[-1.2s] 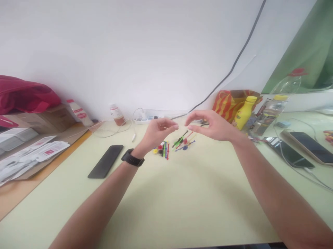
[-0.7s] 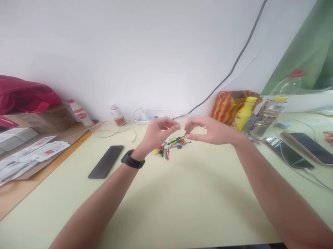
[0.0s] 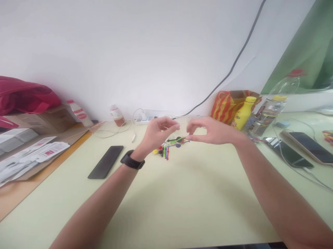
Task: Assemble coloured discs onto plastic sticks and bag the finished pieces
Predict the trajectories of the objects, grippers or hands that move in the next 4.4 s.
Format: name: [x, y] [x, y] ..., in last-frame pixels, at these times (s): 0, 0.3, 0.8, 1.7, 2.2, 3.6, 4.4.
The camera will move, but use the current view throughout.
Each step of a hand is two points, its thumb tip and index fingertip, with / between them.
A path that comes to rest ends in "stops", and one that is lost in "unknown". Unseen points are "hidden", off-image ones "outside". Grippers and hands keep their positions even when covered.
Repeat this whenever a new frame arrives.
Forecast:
clear plastic bag of coloured pieces: [178, 140] [179, 142] [180, 144] [179, 136] [187, 181] [186, 188] [190, 182]
left hand: [181, 127]/[179, 128] [183, 127]/[181, 129] [185, 128]/[182, 129] [176, 124]/[172, 126] [179, 159]/[179, 160] [183, 165]/[182, 164] [179, 163]/[179, 163]
right hand: [188, 139]/[188, 134] [187, 141]/[183, 129] [188, 142]/[183, 130] [187, 126]/[187, 124] [196, 159]/[191, 158] [189, 165]/[190, 169] [195, 162]/[189, 158]

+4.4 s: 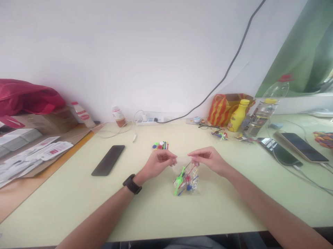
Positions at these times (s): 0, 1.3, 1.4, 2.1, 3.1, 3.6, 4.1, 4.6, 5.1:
clear plastic bag of coloured pieces: [187, 178] [184, 176] [184, 176] [184, 172] [182, 173] [183, 175] [184, 175] [184, 175] [182, 172]
left hand: [177, 160]/[177, 160] [179, 161]/[179, 158] [179, 161]/[179, 161] [177, 159]/[177, 159] [177, 161]/[174, 162] [181, 162]/[183, 164] stops
right hand: [192, 159]/[187, 156] [188, 158]/[188, 162] [188, 159]/[187, 162] [192, 155]/[188, 157] [188, 161]/[186, 157] [189, 163]/[191, 164] [190, 161]/[191, 162] [190, 161]/[191, 163] [190, 160]/[190, 158]

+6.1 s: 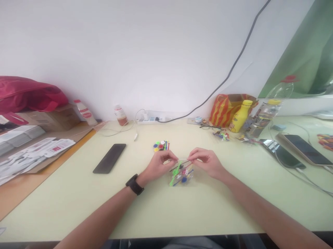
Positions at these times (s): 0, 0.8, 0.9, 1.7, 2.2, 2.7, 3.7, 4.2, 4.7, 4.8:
clear plastic bag of coloured pieces: [182, 174] [185, 174] [185, 176] [191, 182] [236, 156] [241, 152] [243, 156] [260, 160] stops
white disc: [162, 142] [162, 142] [162, 142] [162, 142] [162, 142] hidden hidden [184, 154] [188, 158] [189, 156]
blue disc: [156, 146] [156, 146] [156, 146] [156, 146] [156, 146] hidden hidden hidden hidden [173, 154]
yellow disc: [156, 150] [156, 150] [156, 150] [156, 150] hidden hidden hidden hidden [171, 158] hidden
black disc: [161, 150] [161, 150] [161, 150] [161, 150] [161, 150] hidden hidden hidden [177, 160] [175, 158]
red plastic stick: [169, 147] [169, 147] [169, 147] [169, 147] [169, 147] [169, 147] [168, 151] [188, 168] [196, 178] [196, 178]
blue plastic stick: [167, 148] [167, 148] [167, 148] [167, 148] [167, 148] [167, 148] [167, 149] [186, 165] [191, 174] [191, 174]
black plastic stick: hidden hidden hidden hidden [164, 148] hidden hidden hidden [183, 162] [181, 161]
green plastic stick: [165, 146] [165, 146] [165, 146] [165, 146] [165, 146] [165, 146] [164, 150] [184, 166] hidden hidden
left hand: [178, 161]/[178, 163] [182, 164]/[179, 167] [183, 166]/[179, 168] [184, 172]/[181, 174] [162, 144]/[161, 139] [166, 151]/[165, 141] [168, 156]/[168, 144] [187, 172]/[190, 157] [175, 159]/[180, 156] [173, 156]/[179, 153]
right hand: [191, 161]/[188, 161] [191, 161]/[197, 169] [191, 163]/[198, 170] [194, 172]/[198, 176] [236, 163]/[236, 172] [231, 158]/[234, 164] [236, 168]/[233, 162] [217, 171]/[217, 169] [190, 160]/[186, 159] [190, 159]/[187, 157]

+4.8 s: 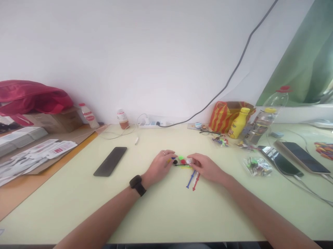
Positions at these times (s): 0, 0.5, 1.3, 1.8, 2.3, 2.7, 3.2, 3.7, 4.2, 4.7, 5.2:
red plastic stick: [196, 182] [196, 182] [196, 182] [196, 182] [196, 182] [196, 182] [199, 182] [200, 165] hidden hidden hidden
blue plastic stick: [191, 179] [182, 184] [179, 180] [179, 180] [177, 181] [173, 180] [169, 176] [165, 172] [162, 168] [160, 164] [159, 161]
black plastic stick: [182, 165] [182, 168] [180, 168] [179, 167] [179, 167] [178, 167] [176, 168] [176, 168] [176, 168] [174, 169] [172, 166]
white plastic stick: hidden hidden hidden hidden hidden [183, 171] [194, 161] hidden hidden hidden [191, 165]
green plastic stick: hidden hidden hidden hidden hidden hidden hidden hidden [145, 178] [151, 168] [151, 168]
yellow plastic stick: hidden [182, 175] [182, 175] [182, 175] [174, 178] [169, 180] [163, 182] hidden hidden hidden hidden
left hand: [173, 160]/[179, 158] [185, 182]/[185, 178] [178, 168]/[184, 169] [178, 168]/[184, 166] [178, 176]/[185, 167] [178, 181]/[183, 168] [168, 170]/[178, 161] [178, 178]/[182, 167] [169, 184]/[176, 162] [166, 163]/[167, 149] [176, 170]/[176, 150]
right hand: [191, 163]/[188, 161] [191, 176]/[188, 171] [180, 188]/[190, 191] [178, 208]/[196, 199] [184, 187]/[195, 188] [191, 171]/[190, 174] [197, 163]/[197, 165] [196, 167]/[199, 163] [192, 166]/[192, 167] [193, 168]/[196, 168] [191, 168]/[194, 168]

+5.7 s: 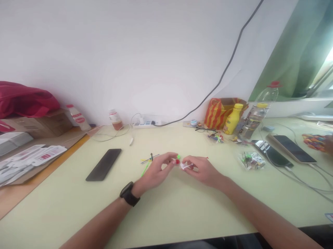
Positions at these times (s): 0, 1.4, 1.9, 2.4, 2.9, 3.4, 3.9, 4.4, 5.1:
white plastic stick: [186, 167] [178, 167] [181, 165] [182, 166] [182, 168] [183, 168] [182, 167] stops
left hand: [176, 162]/[180, 156] [183, 170]/[185, 164] [180, 169]/[182, 165] [180, 171]/[180, 170] [180, 167]/[181, 163] [180, 167]/[181, 162] [180, 166]/[180, 163] stops
right hand: [184, 169]/[184, 168] [184, 167]/[179, 159] [187, 165]/[184, 163] [186, 166]/[184, 164] [188, 159]/[185, 157] [188, 167]/[186, 146] [188, 163]/[193, 169] [185, 166]/[183, 157] [188, 158]/[192, 163]

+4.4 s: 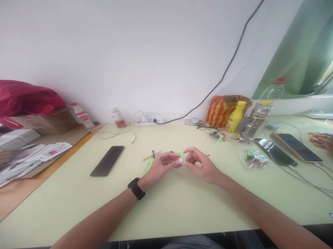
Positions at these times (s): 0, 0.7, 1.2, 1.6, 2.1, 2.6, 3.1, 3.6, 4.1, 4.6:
white disc: [181, 160] [180, 158] [181, 160] [180, 161] [183, 163] [192, 154] [195, 151] [197, 150] hidden hidden
red plastic stick: [203, 156] [203, 156] [203, 156] [203, 156] [203, 156] [203, 156] [203, 156] [195, 157] [195, 168] [197, 206]
white plastic stick: [183, 160] [182, 161] [182, 164] [181, 162] [183, 166] [191, 152] [194, 147] [198, 151] stops
left hand: [180, 163]/[181, 159] [180, 162]/[179, 158] [182, 164]/[182, 160] [181, 163]/[181, 160] [183, 167]/[182, 162] [182, 167]/[182, 159] [176, 162]/[178, 157] [179, 168]/[181, 165] [182, 168]/[180, 165] [186, 171]/[184, 163]
right hand: [185, 163]/[184, 155] [188, 155]/[192, 160] [187, 161]/[186, 148] [190, 157]/[199, 168] [184, 162]/[187, 164] [191, 151]/[195, 158] [197, 149]/[201, 154] [202, 158]/[201, 160] [198, 155]/[199, 158] [191, 163]/[186, 163]

